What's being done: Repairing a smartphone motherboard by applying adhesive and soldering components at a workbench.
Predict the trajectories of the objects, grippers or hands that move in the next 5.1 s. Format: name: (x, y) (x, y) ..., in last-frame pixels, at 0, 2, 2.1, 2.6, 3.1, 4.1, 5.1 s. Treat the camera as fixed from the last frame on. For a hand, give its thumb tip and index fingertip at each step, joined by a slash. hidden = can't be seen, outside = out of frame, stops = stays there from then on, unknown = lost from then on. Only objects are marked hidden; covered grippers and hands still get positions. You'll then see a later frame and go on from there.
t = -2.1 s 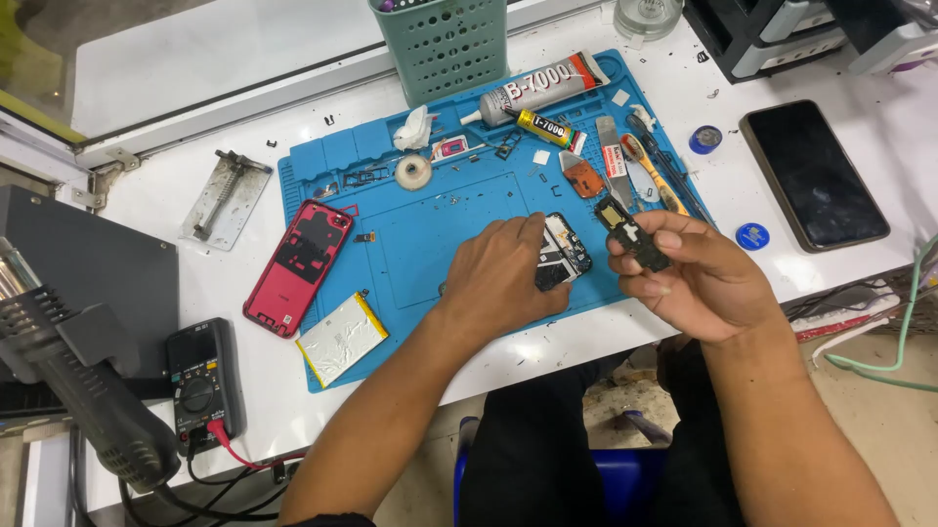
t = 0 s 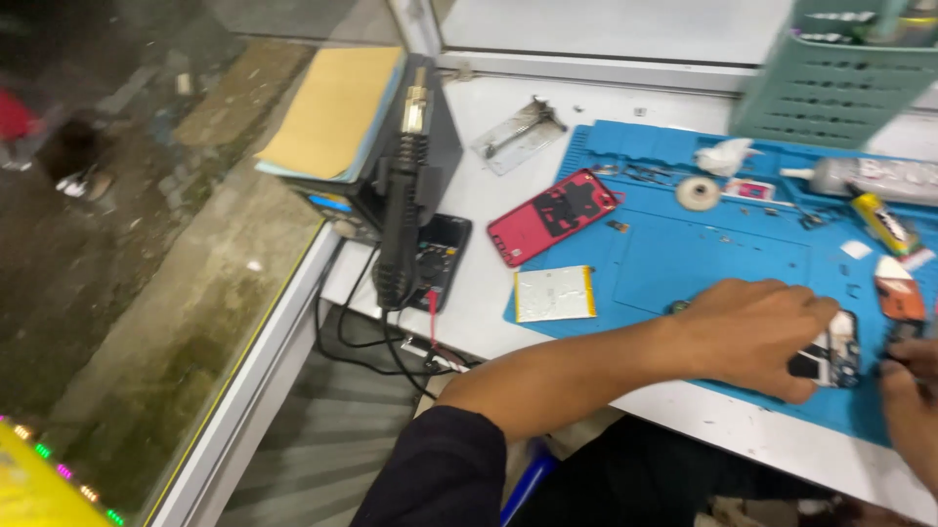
opened smartphone chassis with screen: (799, 346) (840, 342) (840, 351) (803, 338) (803, 338) (861, 340) outside
left hand: (810, 387)/(813, 331) (823, 379)/(831, 310) (837, 398)/(860, 342) (895, 470)/(908, 388) (882, 435)/(905, 347) (843, 392)/(835, 300) (927, 388)/outside

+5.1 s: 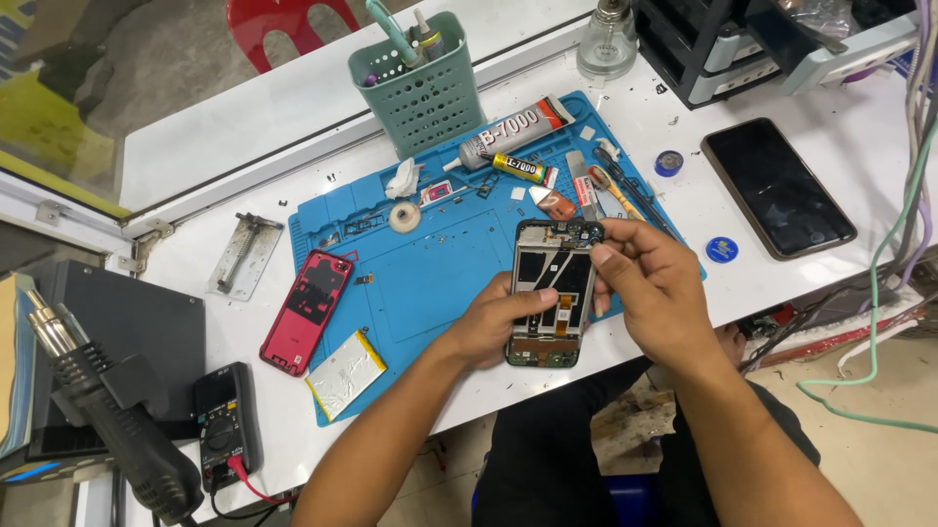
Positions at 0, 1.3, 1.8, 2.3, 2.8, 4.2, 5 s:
left hand: (560, 292)/(580, 291) (552, 305)/(583, 287) (545, 298)/(583, 285) (532, 286)/(569, 275) (533, 284)/(566, 282) (538, 286)/(571, 287) (556, 305)/(592, 287)
right hand: (603, 251)/(590, 233) (585, 261)/(571, 257) (586, 265)/(571, 256) (584, 269)/(570, 257) stops

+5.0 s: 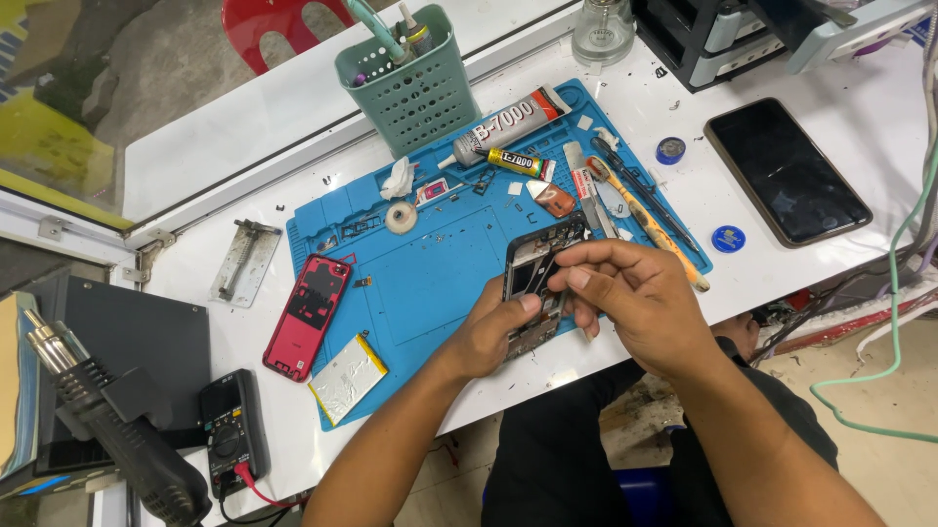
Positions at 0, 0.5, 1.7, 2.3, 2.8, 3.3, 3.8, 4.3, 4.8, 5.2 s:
opened smartphone chassis with screen: (539, 284) (551, 280) (550, 281) (549, 280) (551, 280) (558, 278) stops
left hand: (551, 304)/(590, 283) (554, 315)/(562, 230) (547, 313)/(554, 223) (553, 311)/(565, 232) stops
right hand: (576, 273)/(560, 258) (583, 275)/(570, 276) (581, 274)/(565, 275) (576, 272)/(566, 272) (580, 271)/(570, 273) (593, 277)/(577, 275) stops

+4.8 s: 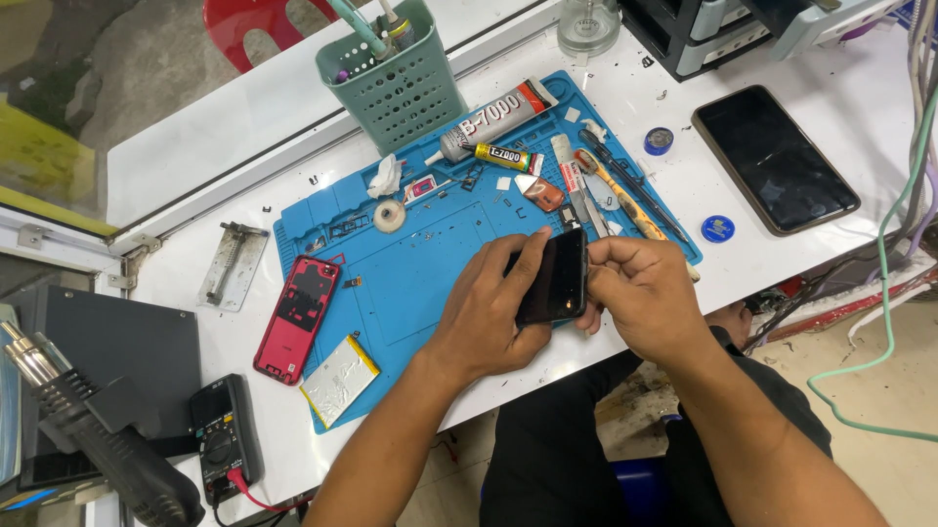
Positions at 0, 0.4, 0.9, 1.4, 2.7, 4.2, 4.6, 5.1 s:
left hand: (543, 312)/(550, 222) (541, 312)/(550, 221) (536, 312)/(545, 223) (540, 313)/(552, 228) (541, 309)/(572, 286) (538, 323)/(557, 240) stops
right hand: (585, 277)/(568, 274) (585, 278)/(568, 275) (575, 276)/(560, 273) (562, 275)/(555, 276) (578, 262)/(571, 264) (577, 273)/(572, 272) (583, 279)/(570, 273) (586, 274)/(572, 266)

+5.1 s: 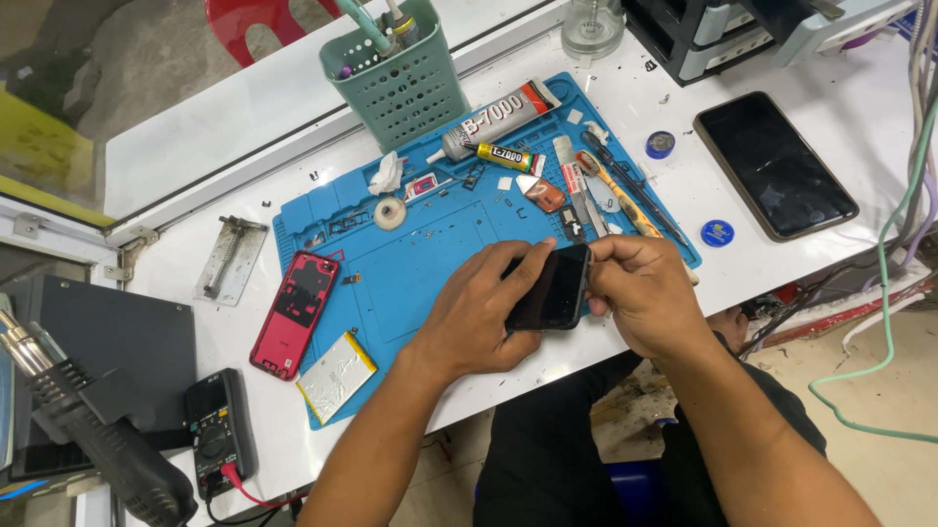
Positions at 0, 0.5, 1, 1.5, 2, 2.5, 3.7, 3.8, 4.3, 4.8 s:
left hand: (533, 321)/(555, 238) (540, 320)/(557, 241) (545, 314)/(563, 240) (547, 315)/(563, 240) (551, 319)/(566, 241) (548, 319)/(563, 244) (540, 326)/(563, 243) (543, 326)/(563, 244) (550, 321)/(562, 247) (552, 323)/(566, 249)

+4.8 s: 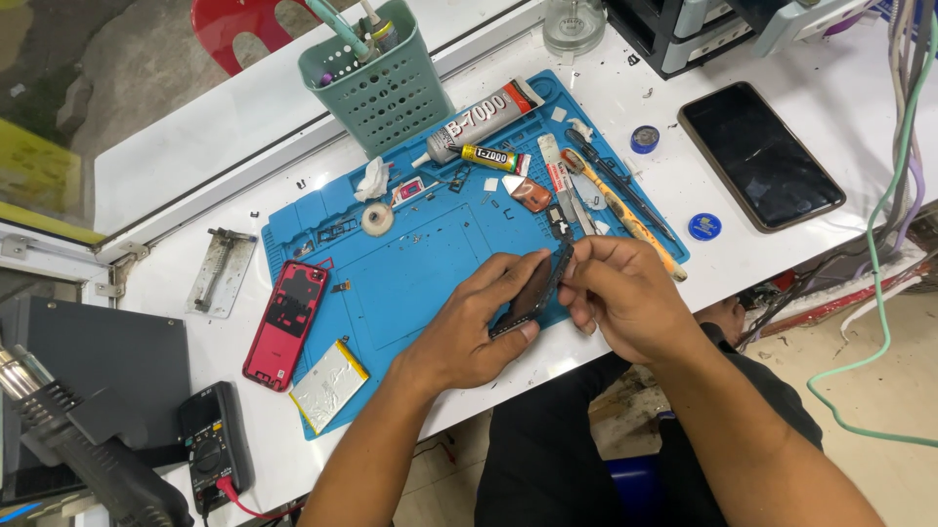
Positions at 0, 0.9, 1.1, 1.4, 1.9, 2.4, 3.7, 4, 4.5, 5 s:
opened smartphone chassis with screen: (531, 293) (526, 294) (515, 296) (510, 309) (513, 310) (515, 310) (508, 309) (514, 308) (517, 304) (527, 289)
left hand: (537, 325)/(549, 250) (534, 319)/(551, 248) (513, 313)/(556, 294) (498, 293)/(565, 310) (508, 297)/(566, 308) (506, 300)/(566, 297) (505, 293)/(564, 311) (510, 301)/(556, 328) (512, 313)/(547, 325) (516, 324)/(550, 317)
right hand: (568, 270)/(559, 277) (567, 271)/(562, 275) (564, 270)/(559, 272) (555, 273)/(556, 254) (552, 263)/(554, 252) (533, 272)/(551, 251) (534, 272)/(551, 241) (554, 266)/(560, 232) (550, 268)/(558, 233) (557, 273)/(562, 242)

